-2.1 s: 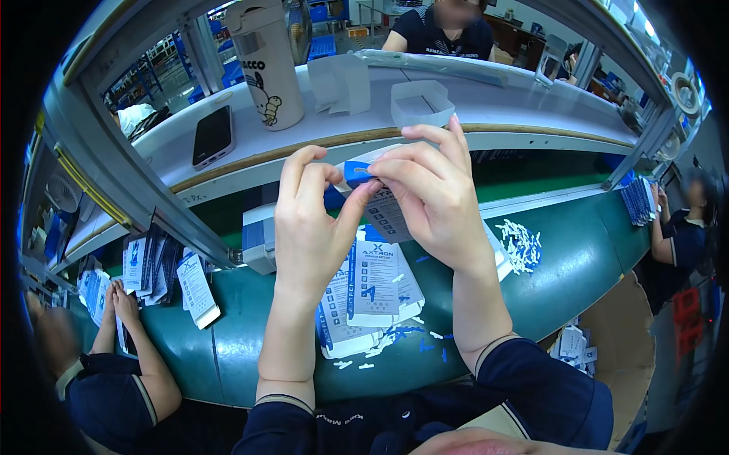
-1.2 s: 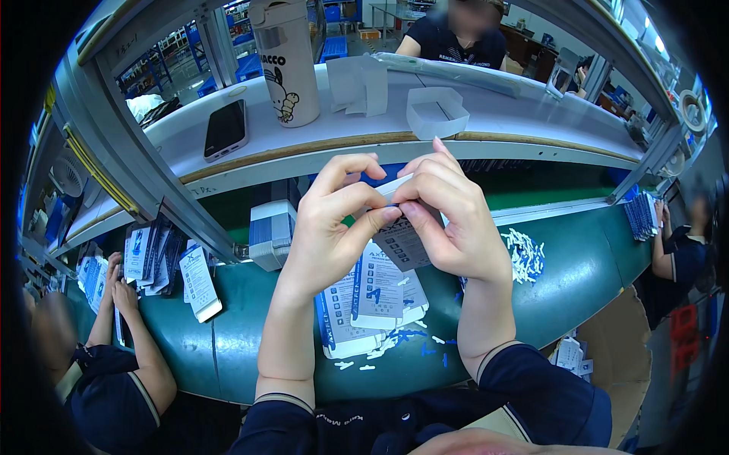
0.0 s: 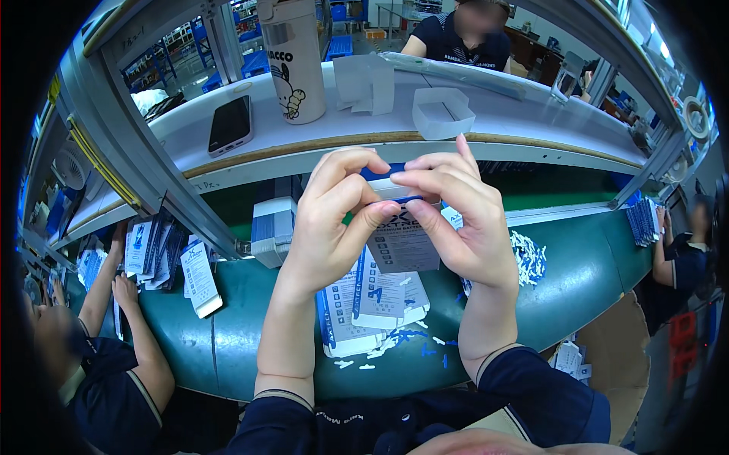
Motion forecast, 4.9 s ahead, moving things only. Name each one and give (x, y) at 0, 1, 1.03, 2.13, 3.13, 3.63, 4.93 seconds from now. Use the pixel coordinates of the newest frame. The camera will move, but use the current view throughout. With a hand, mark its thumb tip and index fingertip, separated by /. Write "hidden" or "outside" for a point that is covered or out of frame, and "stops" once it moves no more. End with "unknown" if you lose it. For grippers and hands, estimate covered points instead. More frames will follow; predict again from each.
white and blue Axtron battery box: (403, 231) (390, 226) (391, 226) (388, 217) (399, 252) stops
left hand: (395, 209)/(370, 211) (394, 214)/(375, 209) (395, 212)/(376, 207) (371, 196)/(289, 143) (352, 207)/(351, 197) (353, 219)/(339, 200) (352, 212)/(352, 207)
right hand: (417, 205)/(400, 189) (409, 208)/(404, 206) (409, 206)/(405, 204) (402, 208)/(440, 147) (438, 197)/(429, 192) (441, 203)/(449, 192) (446, 272)/(452, 211)

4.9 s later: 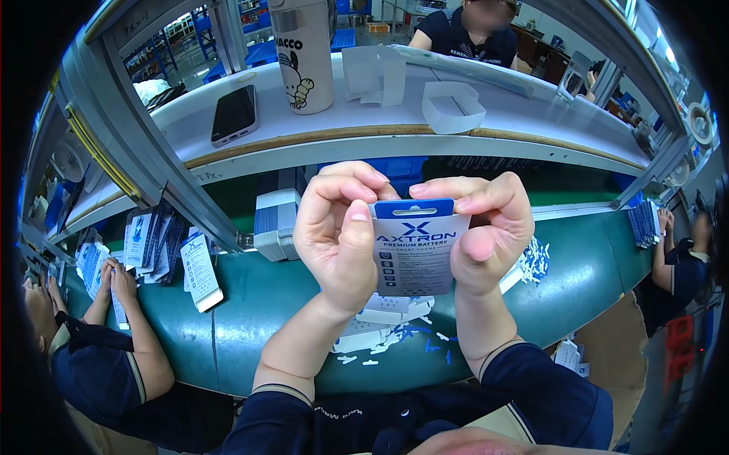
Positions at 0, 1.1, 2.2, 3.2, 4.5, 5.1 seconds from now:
white and blue Axtron battery box: (415, 253) (422, 257) (415, 251) (477, 227) (464, 199) (464, 199)
left hand: (365, 205)/(365, 200) (432, 226)/(410, 197) (415, 208)/(399, 188) (371, 170)/(361, 157) (427, 239)/(435, 226) (427, 244)/(429, 229)
right hand: (463, 269)/(466, 207) (529, 176)/(470, 194) (479, 157)/(455, 180) (464, 229)/(483, 172) (446, 208)/(442, 265) (440, 220)/(436, 272)

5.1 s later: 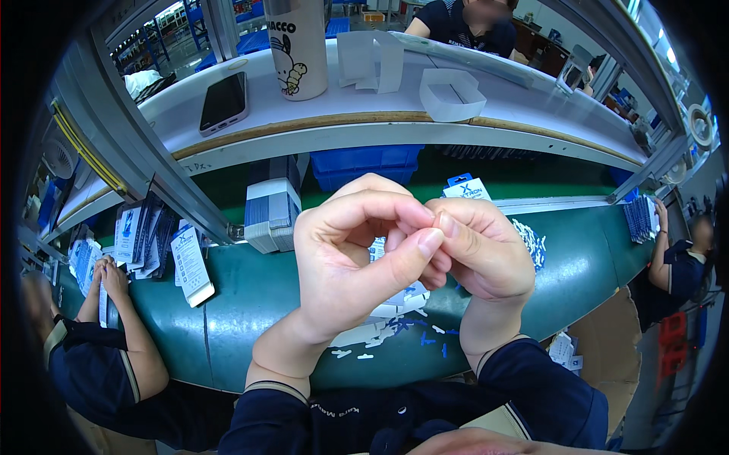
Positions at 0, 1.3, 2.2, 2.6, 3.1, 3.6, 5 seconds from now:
left hand: (429, 238)/(431, 222) (428, 235)/(434, 225) (425, 231)/(429, 217) (438, 237)/(432, 213) (428, 234)/(429, 220) (426, 233)/(429, 221) (419, 256)/(429, 232)
right hand: (444, 212)/(437, 267) (444, 210)/(435, 262) (452, 205)/(463, 269) (443, 221)/(472, 265) (442, 223)/(446, 263) (446, 226)/(462, 278) (452, 235)/(453, 289)

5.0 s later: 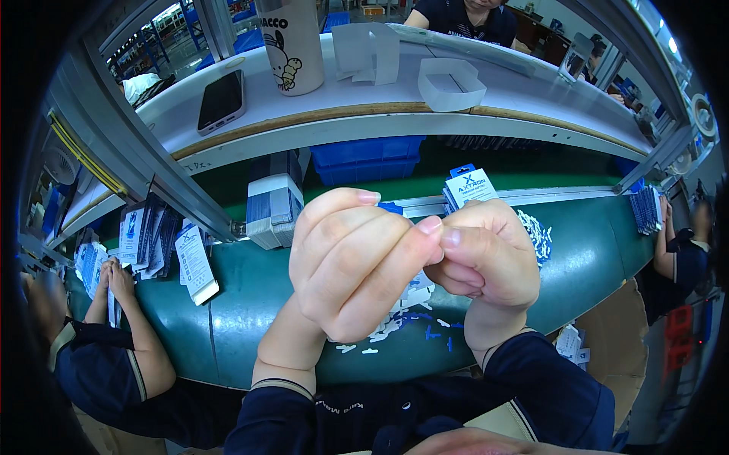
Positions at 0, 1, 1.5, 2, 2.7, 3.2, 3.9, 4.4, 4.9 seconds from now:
left hand: (418, 249)/(427, 225) (421, 222)/(424, 214) (412, 233)/(424, 217) (432, 219)/(429, 207) (427, 219)/(427, 201) (376, 195)/(386, 188) (358, 216)/(362, 221) (372, 241)/(377, 236) (390, 260)/(391, 255)
right hand: (449, 228)/(452, 283) (433, 220)/(460, 282) (439, 217)/(458, 278) (436, 212)/(457, 274) (442, 206)/(463, 267) (398, 226)/(394, 258) (406, 222)/(406, 221) (396, 227)/(401, 221) (388, 234)/(406, 211)

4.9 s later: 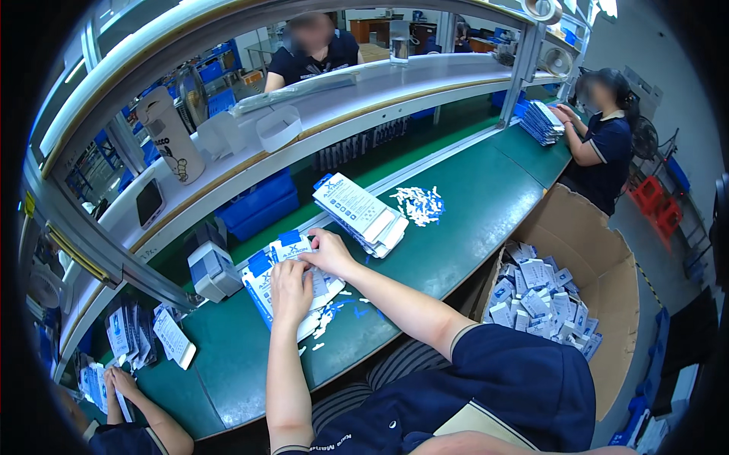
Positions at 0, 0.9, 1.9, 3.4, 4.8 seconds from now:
white and blue Axtron battery box: (302, 270) (293, 255) (266, 256) (280, 262) (281, 260)
left hand: (307, 274)/(306, 269) (301, 261)/(280, 244) (253, 265)/(249, 246) (266, 276)/(266, 264) (266, 273)/(269, 277)
right hand: (302, 258)/(310, 235) (313, 220)/(311, 218) (307, 249)/(276, 224) (312, 257)/(282, 239) (317, 258)/(287, 231)

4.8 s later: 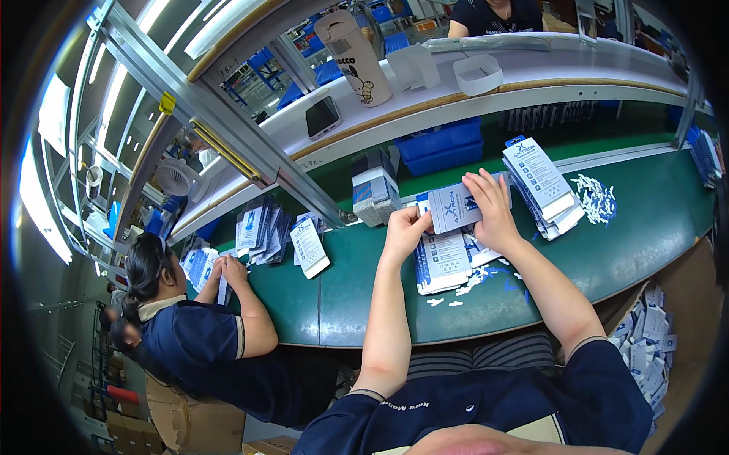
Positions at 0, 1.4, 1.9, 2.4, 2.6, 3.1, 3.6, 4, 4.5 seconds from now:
white and blue Axtron battery box: (460, 206) (449, 204) (448, 224) (452, 191) (462, 196) (451, 211) (455, 210) stops
left hand: (431, 214)/(432, 218) (433, 207)/(444, 209) (425, 201)/(440, 214) (440, 203)/(451, 215) (446, 205)/(456, 218) (433, 198)/(448, 211) (441, 197)/(446, 197) stops
right hand: (486, 216)/(466, 180) (463, 206)/(455, 217) (455, 212)/(450, 228) (468, 198)/(464, 214) (480, 189)/(481, 205) (471, 203)/(464, 213) (476, 201)/(467, 212) (478, 198)/(468, 207) (479, 198)/(470, 205)

